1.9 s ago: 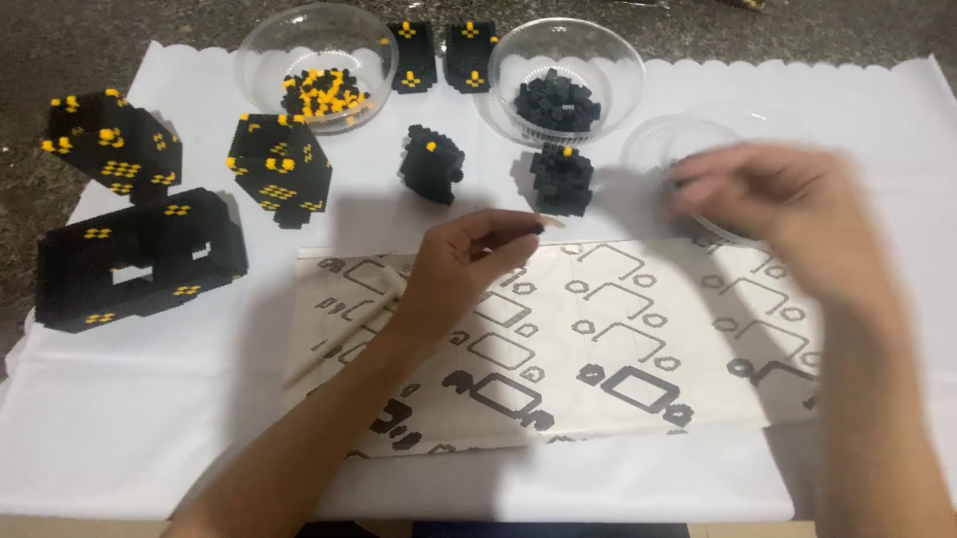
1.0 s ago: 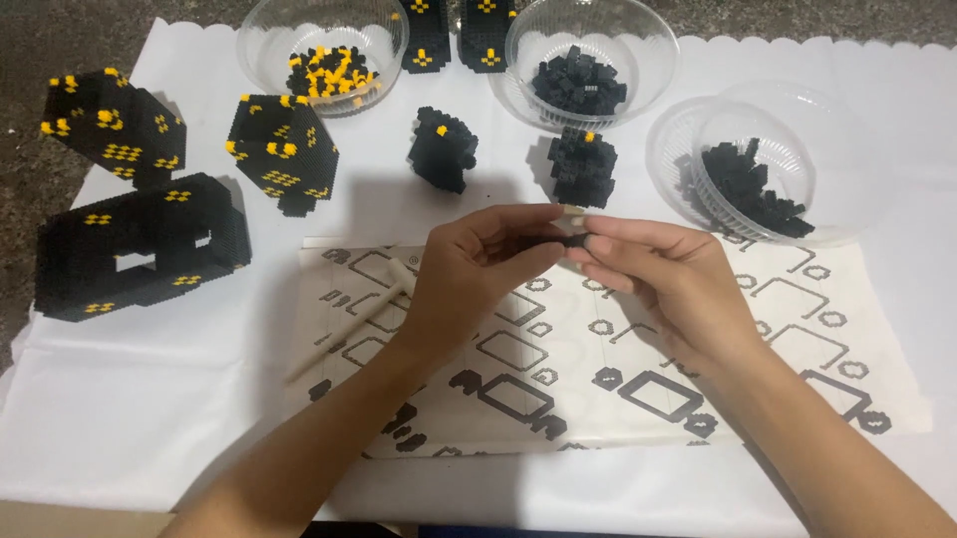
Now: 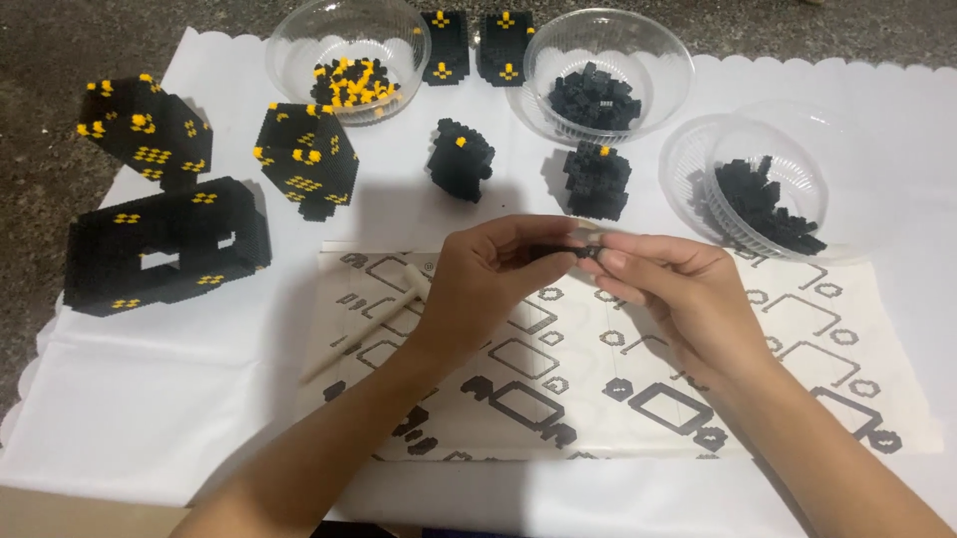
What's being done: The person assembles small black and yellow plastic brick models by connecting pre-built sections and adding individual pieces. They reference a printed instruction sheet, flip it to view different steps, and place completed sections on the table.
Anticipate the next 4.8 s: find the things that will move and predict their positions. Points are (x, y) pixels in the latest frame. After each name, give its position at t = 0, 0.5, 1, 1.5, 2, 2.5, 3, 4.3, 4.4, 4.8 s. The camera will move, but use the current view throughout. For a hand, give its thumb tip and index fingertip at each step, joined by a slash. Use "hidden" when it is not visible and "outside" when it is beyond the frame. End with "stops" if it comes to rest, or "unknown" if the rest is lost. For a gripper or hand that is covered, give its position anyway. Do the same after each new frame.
white plastic mini hammer: (369, 326) (369, 326) (369, 326) (369, 326) (369, 326) (369, 326) (417, 304) (507, 335) stops
thin black brick strip: (565, 251) (566, 252) (567, 255) (571, 256) (578, 262) (578, 268) (578, 324) (566, 317) stops
left hand: (570, 262)/(579, 227) (571, 263)/(577, 229) (572, 266)/(577, 232) (577, 265)/(580, 234) (581, 274)/(588, 241) (583, 277)/(588, 243) (427, 334)/(413, 288) (461, 394)/(486, 347) (459, 396)/(488, 345) (465, 389)/(492, 339)
right hand: (610, 263)/(600, 239) (610, 261)/(598, 239) (609, 261)/(599, 241) (600, 265)/(596, 245) (591, 267)/(595, 245) (587, 272)/(592, 246) (569, 304)/(557, 283) (583, 319)/(569, 286) (585, 318)/(569, 283) (585, 316)/(576, 282)

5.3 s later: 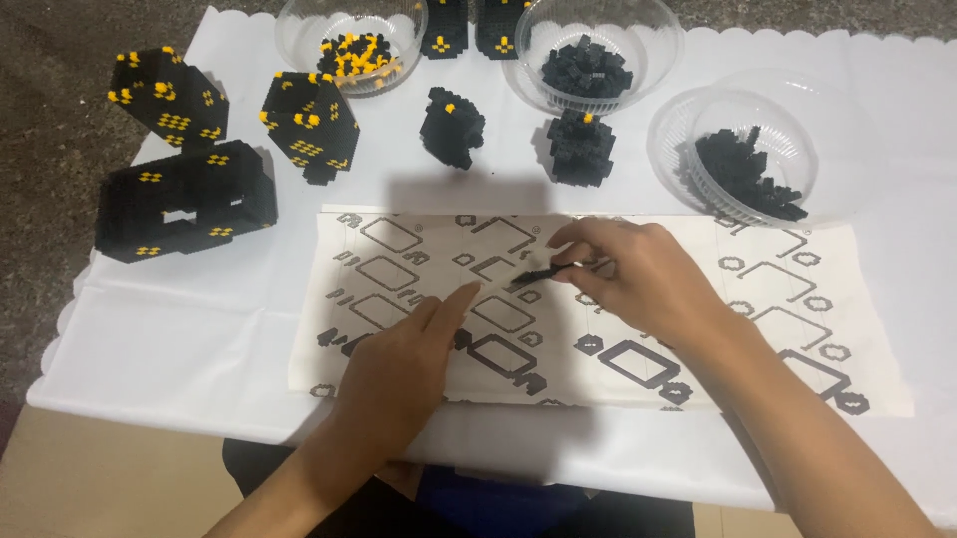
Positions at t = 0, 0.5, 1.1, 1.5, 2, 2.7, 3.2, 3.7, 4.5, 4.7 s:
white plastic mini hammer: (490, 282) (491, 281) (488, 281) (481, 286) (491, 290) (411, 277) hidden hidden hidden hidden
thin black brick strip: (541, 275) (542, 277) (542, 274) (540, 275) (545, 275) (552, 239) (590, 192) (533, 157) (547, 177) (549, 184)
small black brick: hidden hidden hidden hidden hidden hidden hidden hidden (795, 146) (747, 127)
left hand: (441, 333)/(469, 288) (433, 333)/(467, 286) (439, 343)/(466, 290) (430, 343)/(458, 292) (421, 351)/(465, 294) (379, 321)/(393, 274) (588, 232)/(595, 179) (544, 196)/(550, 165) (541, 197)/(551, 180) (544, 200)/(548, 180)
right hand: (561, 276)/(556, 250) (561, 277)/(558, 254) (560, 277)/(558, 252) (563, 276)/(558, 252) (561, 278)/(557, 251) (565, 256)/(557, 227) (602, 218)/(612, 174) (781, 183)/(770, 165) (800, 153)/(788, 134) (756, 134)/(741, 113)

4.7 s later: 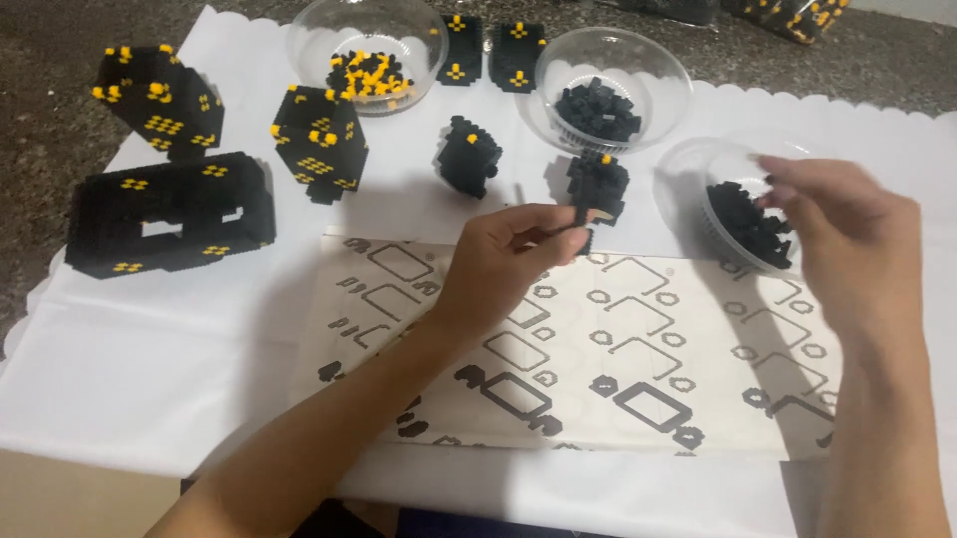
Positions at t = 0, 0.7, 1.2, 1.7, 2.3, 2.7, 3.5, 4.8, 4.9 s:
white plastic mini hammer: hidden (397, 329) (397, 329) (397, 329) (397, 329) (397, 329) (397, 329) (413, 314) (413, 314)
thin black brick strip: (583, 221) (607, 228) (613, 237) (615, 238) (615, 239) (616, 239) (618, 240) (557, 302) (556, 302)
small black brick: (769, 179) (618, 237) (621, 242) (621, 243) hidden hidden hidden hidden hidden
left hand: (580, 237)/(580, 216) (592, 247)/(600, 218) (598, 255)/(602, 226) (598, 255)/(602, 228) (599, 257)/(603, 231) (602, 258)/(604, 227) (606, 262)/(615, 227) (394, 338)/(391, 298) (396, 341)/(396, 303)
right hand: (777, 187)/(764, 166) (636, 248)/(630, 224) (638, 243)/(642, 219) (635, 245)/(639, 214) (634, 246)/(639, 214) (635, 244)/(642, 208) (634, 247)/(649, 209) (585, 309)/(576, 292) (585, 311)/(575, 294)

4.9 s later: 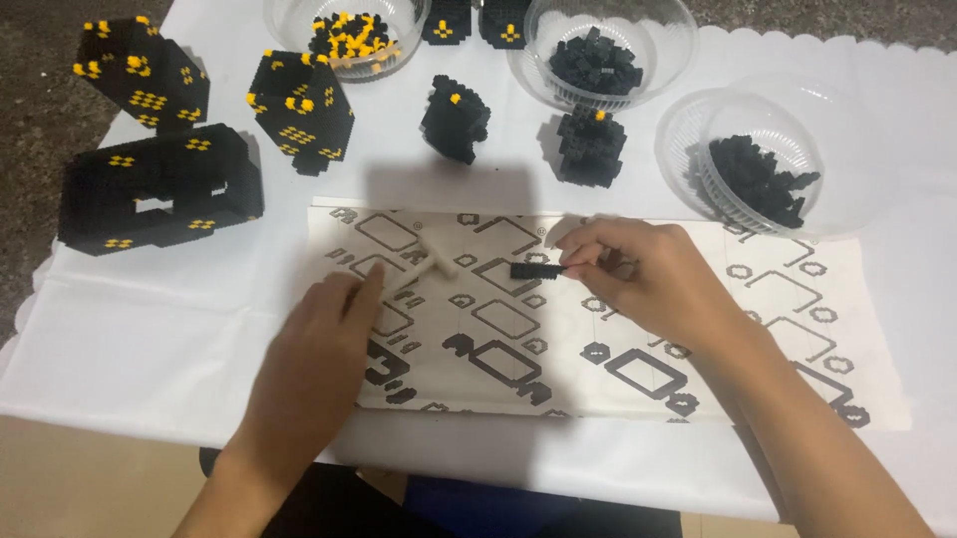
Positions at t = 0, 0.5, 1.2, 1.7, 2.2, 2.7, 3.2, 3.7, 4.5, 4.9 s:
white plastic mini hammer: (398, 285) (488, 273) (500, 283) (500, 282) (507, 282) (505, 272) (513, 267) (507, 266) (504, 284) (494, 271)
left hand: (378, 313)/(377, 275) (450, 309)/(469, 284) (455, 317)/(476, 283) (449, 316)/(476, 278) (453, 321)/(483, 281) (454, 319)/(484, 278) (461, 308)/(490, 268) (456, 311)/(485, 273) (454, 319)/(480, 280) (450, 313)/(477, 273)
right hand: (571, 279)/(561, 262) (542, 284)/(541, 264) (545, 287)/(544, 276) (550, 286)/(549, 275) (553, 286)/(551, 274) (551, 287)/(550, 275) (572, 277)/(562, 265) (572, 276)/(555, 257) stops

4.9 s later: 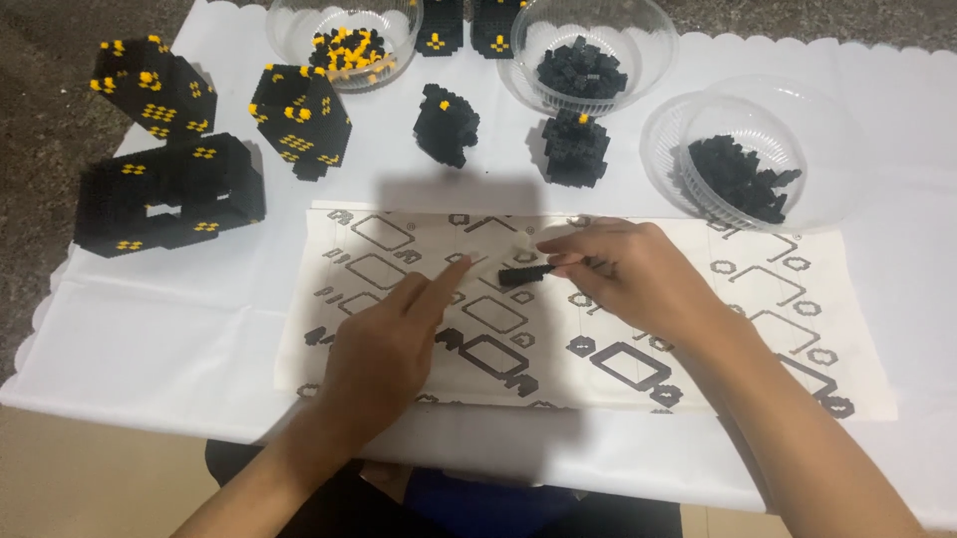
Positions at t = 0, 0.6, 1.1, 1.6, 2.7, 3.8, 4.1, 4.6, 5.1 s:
white plastic mini hammer: (480, 266) (486, 282) (493, 263) (500, 253) (485, 264) (347, 289) (308, 296) stops
thin black brick strip: (531, 273) (536, 273) (531, 273) (531, 276) (530, 276) (565, 232) (574, 203) (515, 143) (519, 146)
left hand: (439, 307)/(464, 268) (436, 314)/(466, 275) (444, 307)/(471, 262) (454, 304)/(481, 261) (439, 314)/(466, 270) (453, 219)/(468, 172) (555, 228)/(578, 196) (529, 154)/(506, 162) (530, 151)/(525, 152)
right hand: (558, 271)/(542, 251) (556, 272)/(542, 249) (554, 273)/(541, 250) (560, 272)/(546, 249) (559, 272)/(542, 247) (603, 223)/(597, 163) (600, 206)/(617, 134) (585, 209)/(578, 184) (909, 93)/(919, 61)

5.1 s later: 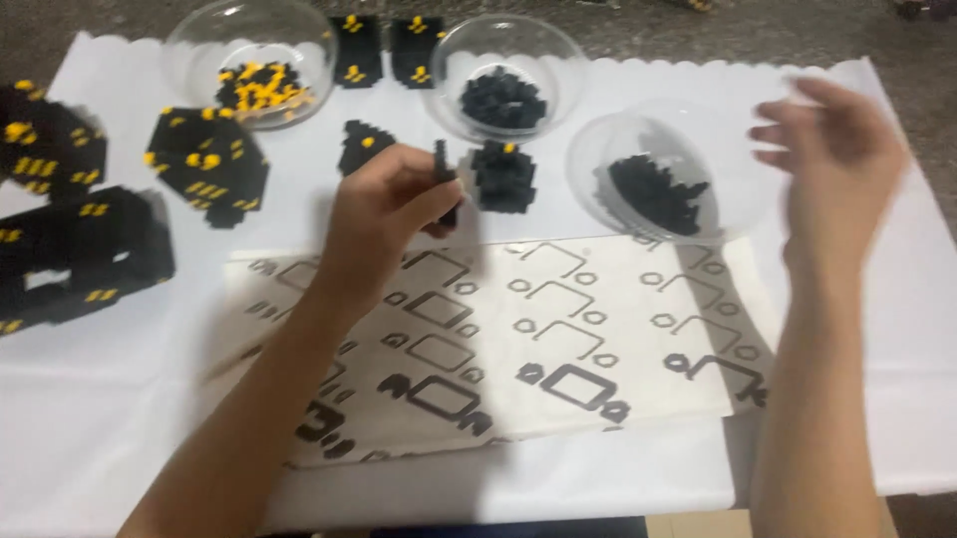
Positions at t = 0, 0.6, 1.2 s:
right hand: (784, 116)/(788, 88) (693, 207)/(673, 182) (713, 164)/(694, 157)

